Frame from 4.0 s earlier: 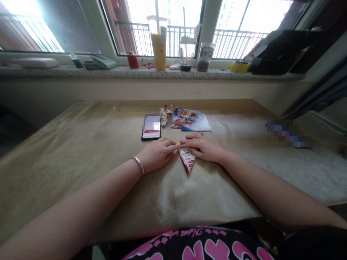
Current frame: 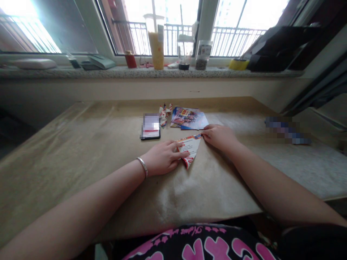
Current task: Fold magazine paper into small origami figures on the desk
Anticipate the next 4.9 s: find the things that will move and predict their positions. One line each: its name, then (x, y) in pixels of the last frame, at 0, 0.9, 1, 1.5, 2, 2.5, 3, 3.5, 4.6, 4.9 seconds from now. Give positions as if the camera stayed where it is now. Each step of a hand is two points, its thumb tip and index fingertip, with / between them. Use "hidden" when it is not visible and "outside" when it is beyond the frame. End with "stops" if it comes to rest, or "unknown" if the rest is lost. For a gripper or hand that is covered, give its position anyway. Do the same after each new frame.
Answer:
folded magazine paper sheet: (189, 149) (190, 149) (190, 149) (190, 150) (189, 150) (189, 150) (189, 150) (188, 152) (182, 142) (181, 141)
left hand: (180, 161)/(190, 155) (180, 161)/(189, 155) (179, 161)/(189, 155) (179, 161)/(190, 154) (179, 162)/(189, 154) (178, 161)/(189, 155) (179, 161)/(189, 154) (178, 161)/(188, 154) (179, 153)/(180, 151) (177, 147)/(175, 149)
right hand: (204, 135)/(201, 135) (204, 151)/(198, 154) (203, 154)/(198, 156) (200, 159)/(195, 162) (198, 164)/(193, 167) (198, 167)/(191, 170) (196, 173)/(190, 177) (196, 153)/(191, 154) (188, 148)/(189, 148) (188, 146)/(187, 146)

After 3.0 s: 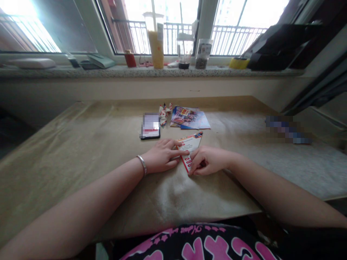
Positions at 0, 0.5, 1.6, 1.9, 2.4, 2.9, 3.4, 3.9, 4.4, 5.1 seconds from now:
folded magazine paper sheet: (189, 149) (188, 152) (181, 142) (180, 141) (180, 142) (181, 141) (179, 140) (176, 137) (179, 140) (181, 140)
left hand: (178, 161)/(188, 154) (177, 161)/(187, 154) (178, 152)/(179, 151) (177, 147)/(174, 149) (179, 148)/(177, 150) (176, 147)/(174, 149) (171, 144)/(170, 146) (167, 142)/(166, 144) (173, 145)/(172, 147) (173, 145)/(172, 146)
right hand: (195, 173)/(189, 177) (195, 153)/(191, 154) (188, 147)/(188, 147) (187, 145)/(186, 146) (186, 149)/(185, 149) (191, 147)/(190, 147) (195, 144)/(195, 144) (202, 140)/(200, 140) (185, 147)/(185, 145) (189, 145)/(189, 146)

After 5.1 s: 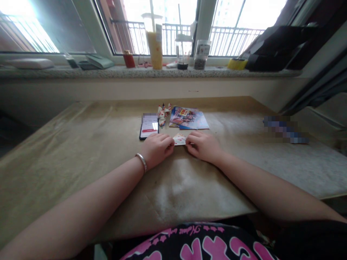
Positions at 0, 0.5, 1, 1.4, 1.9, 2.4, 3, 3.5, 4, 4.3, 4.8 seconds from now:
folded magazine paper sheet: (180, 140) (184, 140) (187, 139) (188, 139) (176, 151) (181, 150) (185, 151) (184, 152) (183, 150) stops
left hand: (172, 145)/(171, 146) (169, 143)/(168, 145) (168, 143)/(167, 144) (167, 140)/(166, 141) (172, 146)/(175, 146) (173, 150)/(177, 145) (173, 156)/(183, 150) (178, 158)/(182, 144) (179, 153)/(180, 143) (177, 151)/(178, 146) (177, 160)/(181, 145)
right hand: (188, 145)/(188, 146) (195, 145)/(194, 146) (199, 144)/(197, 145) (201, 144)/(200, 145) (187, 151)/(187, 152) (191, 144)/(190, 145) (188, 154)/(183, 143) (189, 153)/(183, 150) (183, 159)/(180, 147) (184, 160)/(182, 150) (186, 160)/(184, 149)

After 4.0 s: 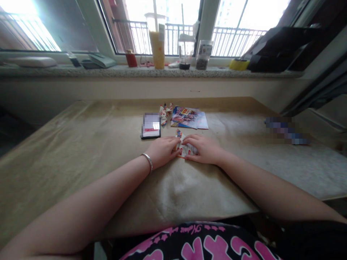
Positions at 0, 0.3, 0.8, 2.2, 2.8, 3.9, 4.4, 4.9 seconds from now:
folded magazine paper sheet: (184, 149) (184, 149) (183, 149) (181, 146) (180, 146) (190, 144) (189, 144) (185, 144)
left hand: (181, 152)/(182, 143) (179, 150)/(179, 145) (179, 160)/(182, 144) (180, 151)/(182, 144) (178, 148)/(180, 140) (174, 149)/(175, 151) (171, 150)/(170, 151) (168, 145)/(168, 143)
right hand: (185, 158)/(182, 146) (186, 160)/(184, 149) (187, 159)/(186, 148) (186, 153)/(190, 154) (185, 146)/(190, 151) (197, 134)/(204, 136) (199, 141)/(200, 133) (196, 146)/(190, 143)

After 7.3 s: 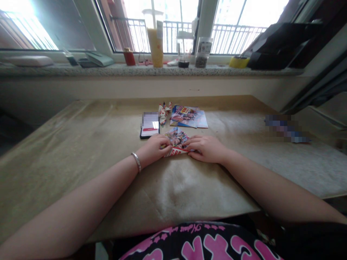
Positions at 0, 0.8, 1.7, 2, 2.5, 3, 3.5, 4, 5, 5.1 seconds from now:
folded magazine paper sheet: (177, 143) (178, 146) (183, 150) (183, 150) (182, 150) (180, 152) (183, 149) stops
left hand: (173, 147)/(171, 150) (169, 144)/(171, 143) (176, 162)/(185, 161) (173, 155)/(180, 144) (172, 152)/(183, 147) (171, 152)/(178, 151) (172, 156)/(182, 156) (171, 153)/(180, 153) (168, 147)/(173, 147) (170, 147)/(174, 145)
right hand: (190, 154)/(185, 153) (195, 150)/(192, 151) (197, 138)/(197, 142) (196, 138)/(197, 142) (194, 138)/(195, 140) (188, 151)/(181, 150) (193, 146)/(184, 145) (196, 148)/(184, 144) (188, 154)/(179, 145) (188, 154)/(179, 146)

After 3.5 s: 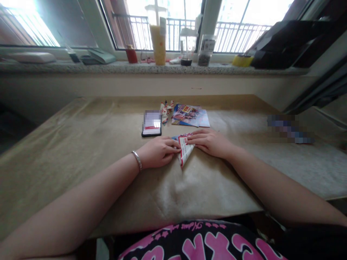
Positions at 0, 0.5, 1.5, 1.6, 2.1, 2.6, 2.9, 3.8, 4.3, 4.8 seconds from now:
left hand: (173, 154)/(183, 154) (172, 151)/(181, 151) (170, 146)/(175, 145) (171, 145)/(176, 143) (176, 149)/(181, 144) (175, 148)/(180, 145) (177, 149)/(180, 145) (177, 149)/(182, 144) (179, 150)/(184, 145) (180, 152)/(184, 145)
right hand: (195, 145)/(186, 143) (198, 146)/(186, 142) (190, 152)/(180, 144) (189, 152)/(180, 144) (190, 152)/(181, 144) (189, 152)/(180, 143) (189, 152)/(181, 144) (190, 147)/(182, 144) (190, 148)/(185, 147) (192, 146)/(193, 148)

